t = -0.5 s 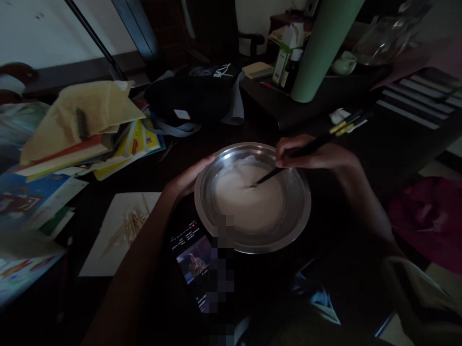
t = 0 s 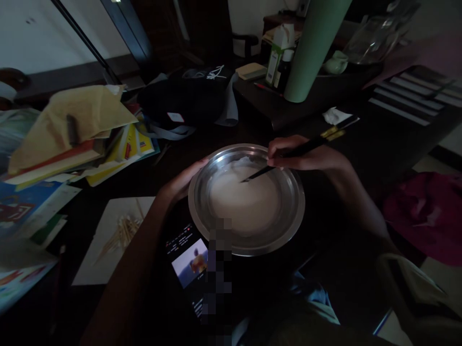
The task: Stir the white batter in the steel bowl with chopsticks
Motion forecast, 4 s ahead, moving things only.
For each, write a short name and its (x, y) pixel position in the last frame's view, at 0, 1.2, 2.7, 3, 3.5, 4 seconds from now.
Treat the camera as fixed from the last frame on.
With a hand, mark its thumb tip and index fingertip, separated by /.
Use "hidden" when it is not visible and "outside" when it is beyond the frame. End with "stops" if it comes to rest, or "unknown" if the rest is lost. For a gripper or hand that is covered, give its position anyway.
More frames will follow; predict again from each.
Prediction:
black chopsticks with gold bands: (302, 149) (311, 151) (290, 162) (297, 176) (294, 178) (301, 163)
right hand: (272, 170)/(273, 169) (277, 176)/(283, 177) (267, 176)/(267, 175) (278, 202)/(273, 196) (275, 199)/(270, 194) (274, 192)/(274, 188)

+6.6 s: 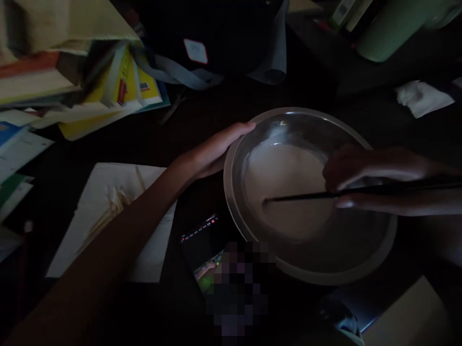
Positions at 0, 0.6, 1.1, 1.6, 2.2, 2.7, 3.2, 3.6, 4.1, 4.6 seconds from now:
black chopsticks with gold bands: hidden (437, 167) (429, 194) (416, 177) outside outside (444, 174) outside outside (456, 157)

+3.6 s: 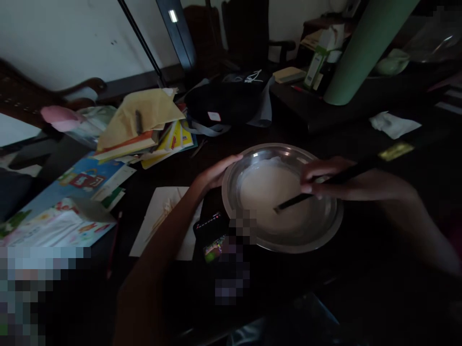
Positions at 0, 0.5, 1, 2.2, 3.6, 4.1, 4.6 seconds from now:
black chopsticks with gold bands: (350, 173) (368, 155) (346, 166) (332, 180) (359, 168) (357, 169) (340, 176)
right hand: (306, 191)/(307, 191) (313, 167)/(316, 171) (301, 172)/(301, 171) (291, 186)/(290, 185) (316, 176)/(319, 180) (306, 173)/(308, 175) (295, 180)/(295, 179)

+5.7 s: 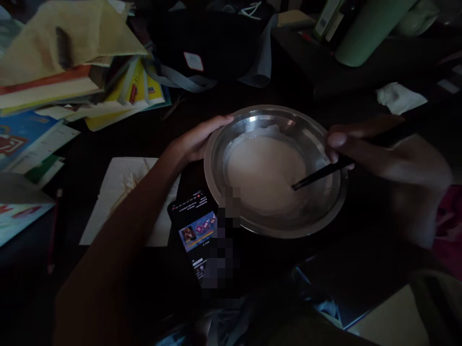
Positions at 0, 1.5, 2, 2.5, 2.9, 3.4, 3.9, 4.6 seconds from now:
black chopsticks with gold bands: (379, 142) (356, 151) (365, 138) (359, 144) (359, 145) (345, 162) (355, 152) (362, 149)
right hand: (329, 140)/(333, 159) (311, 152)/(306, 178) (321, 133)/(317, 152) (308, 147)/(304, 167) (311, 143)/(313, 155) (287, 166)/(288, 169) (308, 166)/(319, 175) (319, 148)/(330, 167)

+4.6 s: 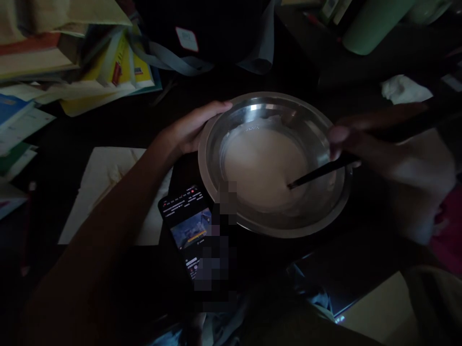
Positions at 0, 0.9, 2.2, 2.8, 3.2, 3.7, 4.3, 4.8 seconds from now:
black chopsticks with gold bands: (379, 141) (379, 148) (359, 144) (360, 158) (375, 149) (372, 131) (360, 146) (369, 150)
left hand: (230, 105)/(236, 118) (230, 105)/(237, 118) (230, 105)/(239, 109) (227, 108)/(238, 117) (230, 105)/(236, 111) (230, 106)/(237, 120) (230, 102)/(237, 107) (229, 105)/(233, 117)
right hand: (329, 140)/(338, 162) (330, 145)/(337, 167) (300, 151)/(305, 153) (303, 165)/(309, 172) (330, 153)/(329, 166) (328, 146)/(325, 143) (295, 163)/(289, 155) (313, 179)/(307, 173)

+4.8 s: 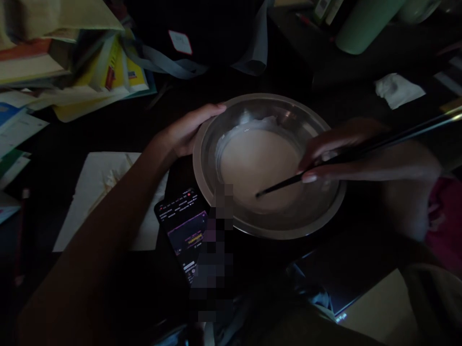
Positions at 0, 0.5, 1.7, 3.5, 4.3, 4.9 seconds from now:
black chopsticks with gold bands: (361, 151) (361, 149) hidden (347, 151) (390, 135) (402, 137)
left hand: (224, 108)/(228, 120) (223, 108)/(232, 120) (225, 110)/(239, 117) (225, 108)/(237, 116) (225, 110)/(240, 110) (226, 110)/(240, 113)
right hand: (308, 180)/(302, 174) (332, 159)/(326, 160) unknown

